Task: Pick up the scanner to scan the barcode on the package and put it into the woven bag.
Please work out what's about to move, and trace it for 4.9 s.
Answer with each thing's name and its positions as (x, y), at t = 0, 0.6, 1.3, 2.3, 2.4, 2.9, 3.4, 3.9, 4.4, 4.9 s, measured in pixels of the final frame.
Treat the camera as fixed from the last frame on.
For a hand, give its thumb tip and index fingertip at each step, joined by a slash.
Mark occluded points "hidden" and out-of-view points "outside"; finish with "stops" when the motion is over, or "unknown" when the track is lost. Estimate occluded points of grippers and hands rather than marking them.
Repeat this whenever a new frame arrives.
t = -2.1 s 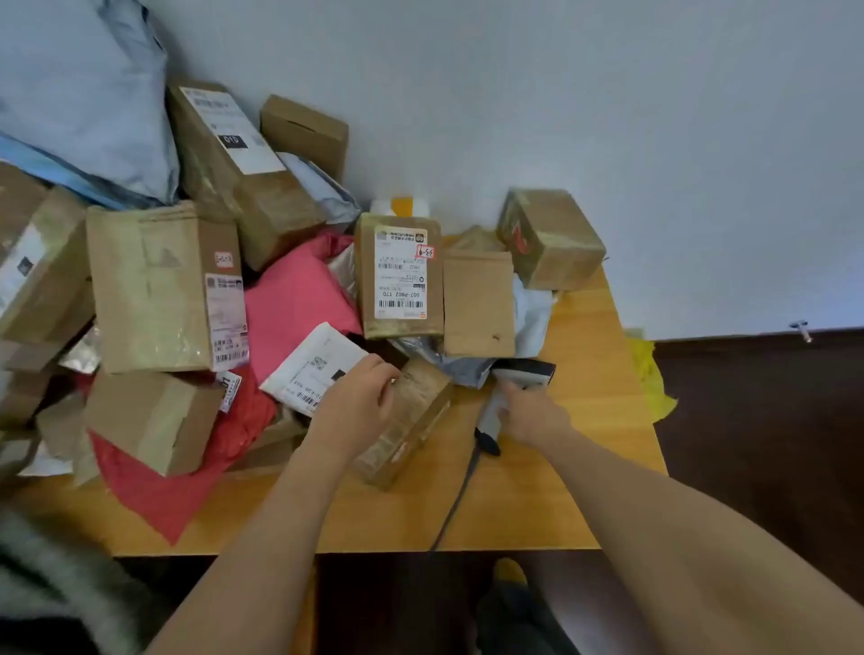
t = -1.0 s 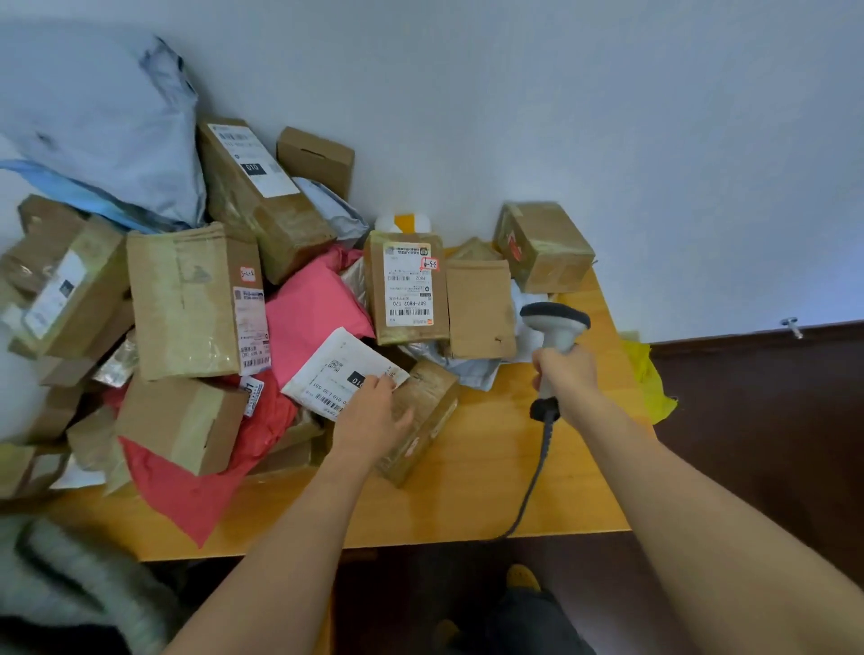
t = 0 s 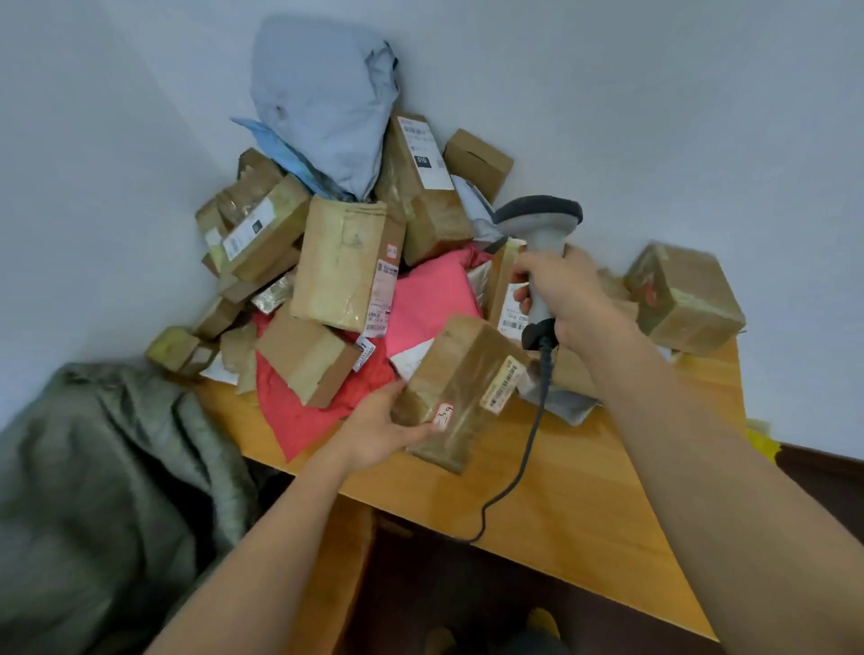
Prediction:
grey corded barcode scanner: (541, 246) (317, 272) (252, 246) (291, 225) (281, 207) (142, 187) (95, 174) (41, 176) outside (29, 356)
taped brown box with small yellowish barcode label: (459, 392) (218, 315) (135, 301) (136, 282) (134, 295) (155, 308) (164, 319) (152, 335) (51, 460) hidden
left hand: (442, 425)/(425, 385) (194, 370)/(232, 357) (40, 311)/(90, 303) (113, 344)/(139, 338) (123, 348)/(139, 344) (149, 349)/(161, 340) (155, 356)/(164, 350) (141, 375)/(148, 368) (26, 483)/(47, 485) (32, 567)/(70, 566)
right hand: (519, 273)/(521, 266) (262, 274)/(298, 278) (177, 247)/(217, 252) (233, 191)/(285, 219) (231, 181)/(279, 209) (83, 152)/(148, 205) (22, 132)/(115, 201) outside/(64, 193) outside outside/(40, 366)

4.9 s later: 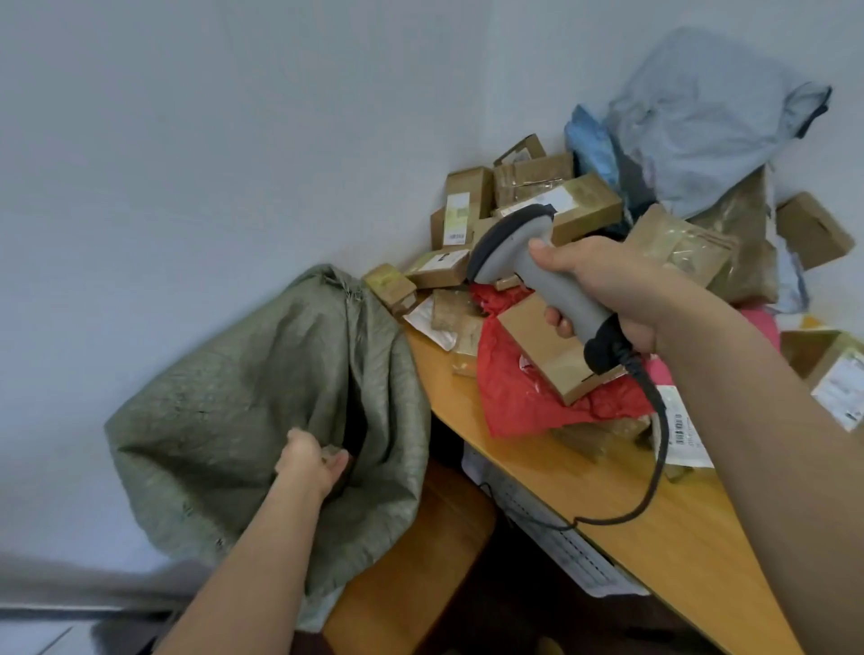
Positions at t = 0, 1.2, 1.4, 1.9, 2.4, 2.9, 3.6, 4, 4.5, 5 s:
grey corded barcode scanner: (537, 267) (731, 234) (729, 222) (658, 213) (652, 231) (666, 252) (665, 185) (671, 178) (709, 148) (697, 138)
flat cardboard box with 060 label: (556, 350) (553, 346) (552, 344) (475, 280) (527, 283) (535, 262) (569, 303) (504, 290) (498, 290) (493, 291)
left hand: (298, 433)/(308, 445) (587, 361)/(553, 381) (582, 363)/(559, 374) (480, 320)/(451, 302) (464, 284)/(495, 247) (485, 237)/(503, 206) (545, 311)/(550, 265) (525, 298)/(503, 293) stops
right hand: (519, 242)/(520, 278) (727, 209)/(705, 246) (728, 198)/(701, 237) (631, 195)/(631, 218) (609, 221)/(618, 244) (624, 261)/(626, 269) (622, 233)/(644, 201) (668, 150)/(648, 187) (711, 108)/(679, 157) (695, 91)/(662, 143)

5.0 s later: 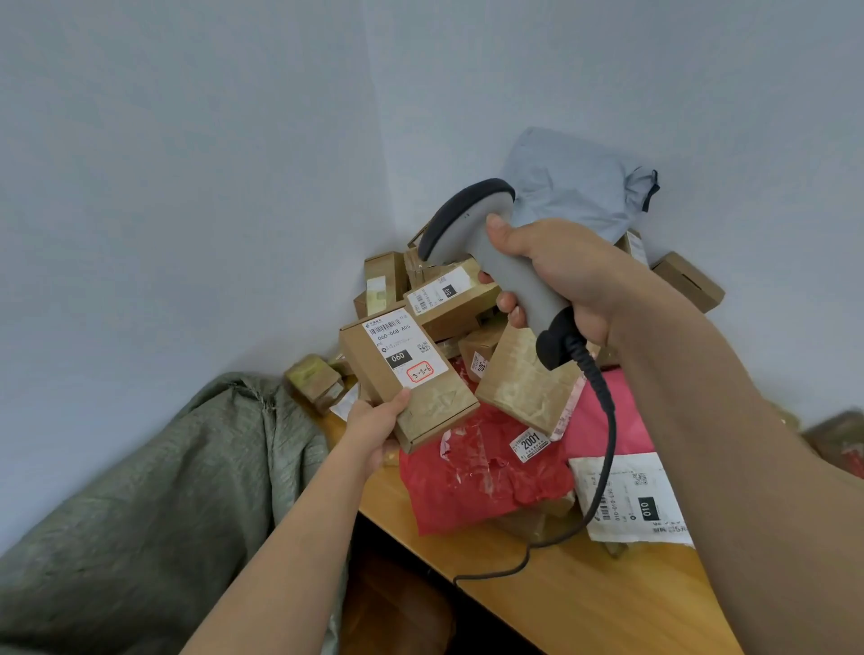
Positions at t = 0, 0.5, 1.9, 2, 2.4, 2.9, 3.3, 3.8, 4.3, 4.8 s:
grey corded barcode scanner: (497, 254) (347, 326) (611, 271) (619, 270) (621, 263) (523, 310) (515, 314) (560, 316) (566, 296) (539, 286)
flat cardboard box with 060 label: (408, 375) (286, 533) (234, 571) stops
thick taped cardboard box with blue-and-white label: (532, 381) (532, 381) (570, 258) (583, 257) (578, 232) (461, 226) (423, 240) (453, 286) (469, 276) (423, 293)
left hand: (410, 392)/(400, 392) (255, 506)/(251, 531) (580, 409)/(508, 340) (575, 406)/(508, 338) (521, 345)/(491, 338) (438, 295)/(462, 299) (444, 292)/(464, 300) (448, 369)/(404, 278) (444, 395)/(427, 318) (453, 367)/(385, 346)
right hand: (476, 220)/(475, 257) (311, 306)/(334, 337) (585, 261)/(591, 276) (594, 261)/(597, 275) (593, 264)/(601, 266) (490, 278)/(488, 308) (476, 283)/(473, 303) (510, 310)/(514, 315) (520, 292)/(532, 305) (527, 257)/(521, 280)

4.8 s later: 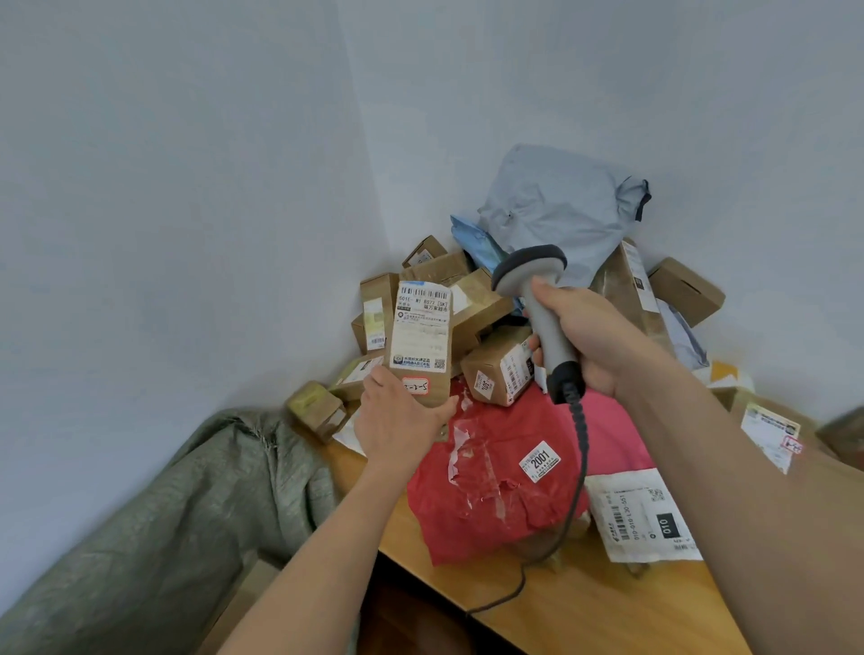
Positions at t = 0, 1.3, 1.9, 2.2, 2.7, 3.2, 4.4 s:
grey corded barcode scanner: (540, 308) (508, 291) (410, 302) (414, 290) (379, 370) (374, 411) (621, 388)
thick taped cardboard box with blue-and-white label: (421, 344) (403, 365) (302, 410) (283, 420) (239, 579) (273, 599) (328, 526)
left hand: (457, 393)/(385, 375) (449, 407)/(382, 409) (369, 442)/(296, 455) (347, 448)/(276, 465) (285, 577)/(215, 614) (303, 613)/(269, 613) (476, 508)/(485, 459)
right hand: (525, 280)/(521, 303) (489, 250)/(471, 286) (380, 263)/(367, 300) (383, 252)/(370, 291) (343, 356)/(349, 377) (341, 400)/(353, 420) (591, 378)/(595, 388)

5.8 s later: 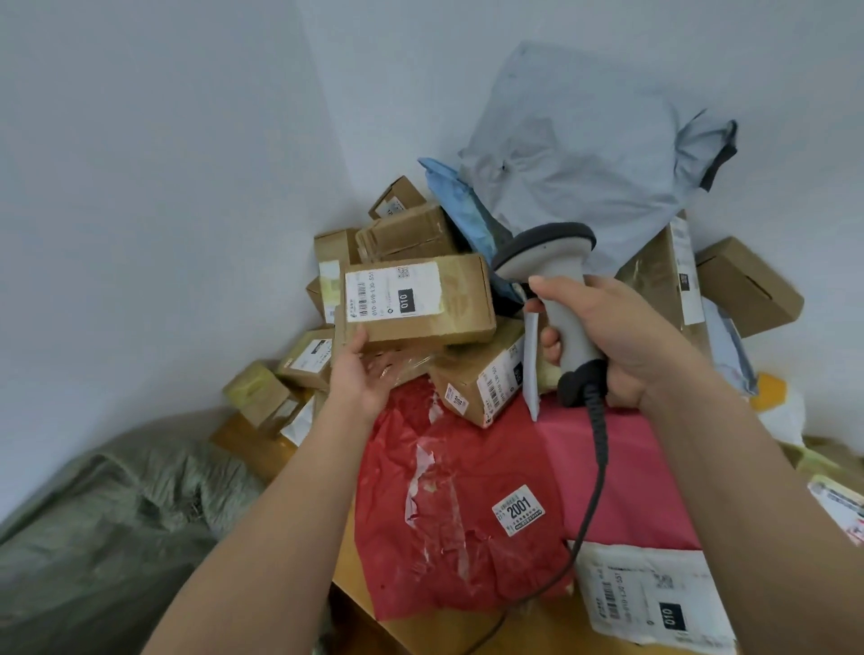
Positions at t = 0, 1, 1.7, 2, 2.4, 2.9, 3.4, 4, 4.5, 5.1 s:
grey corded barcode scanner: (560, 297) (526, 348) (550, 317) (555, 301) (400, 363) (278, 419) (391, 311) (504, 287) (513, 290) (523, 310)
taped cardboard box with 010 label: (416, 303) (410, 384) (402, 380) (385, 381) (212, 513) (138, 618) (139, 634) stops
flat cardboard box with white label and red sticker: (349, 342) (349, 342) (349, 342) (349, 342) (349, 342) (349, 342) (349, 342) (389, 323) (379, 289) (395, 313)
left hand: (375, 328)/(376, 332) (409, 433)/(388, 414) (416, 426)/(394, 415) (393, 414)/(379, 410) (203, 536)/(220, 551) (137, 596)/(145, 626) (334, 401)/(318, 409) (398, 355)/(395, 299) (375, 280)/(353, 279) (357, 328)/(360, 320)
right hand: (524, 281)/(529, 291) (493, 318)/(502, 340) (527, 274)/(504, 305) (533, 258)/(505, 294) (344, 352)/(359, 364) (234, 422)/(252, 426) (353, 305)/(366, 312) (472, 276)/(480, 283) (483, 276)/(491, 278) (471, 302)/(516, 295)

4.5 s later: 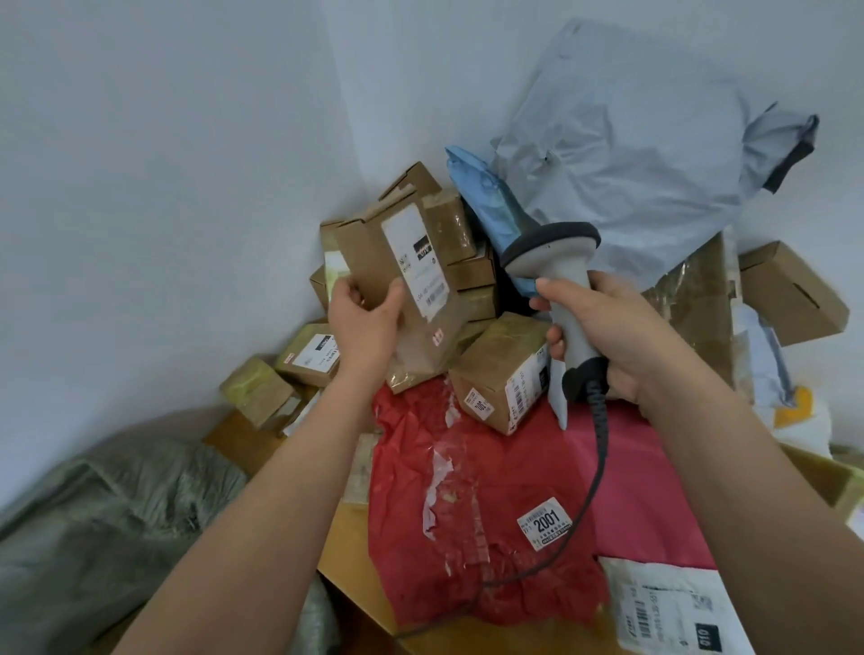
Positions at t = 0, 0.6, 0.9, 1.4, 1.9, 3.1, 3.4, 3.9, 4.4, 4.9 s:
grey corded barcode scanner: (563, 294) (576, 317) (585, 319) (569, 315) (586, 346) (474, 473) (329, 535) (286, 495) (525, 377) outside
flat cardboard box with white label and red sticker: (402, 286) (436, 328) (451, 359) (477, 432) (401, 384) (292, 546) outside outside outside hidden
left hand: (402, 277)/(376, 275) (390, 331)/(390, 322) (388, 360)/(385, 354) (413, 436)/(390, 385) (400, 408)/(385, 410) (285, 531)/(264, 552) (152, 646)/outside (186, 602)/(214, 600) (347, 435)/(352, 433) (624, 302)/(598, 259)
right hand: (532, 278)/(536, 281) (522, 308)/(565, 299) (517, 355)/(580, 304) (527, 347)/(551, 305) (567, 332)/(542, 364) (429, 475)/(426, 484) (268, 538)/(296, 548) (230, 496)/(269, 503) (484, 358)/(485, 379) outside

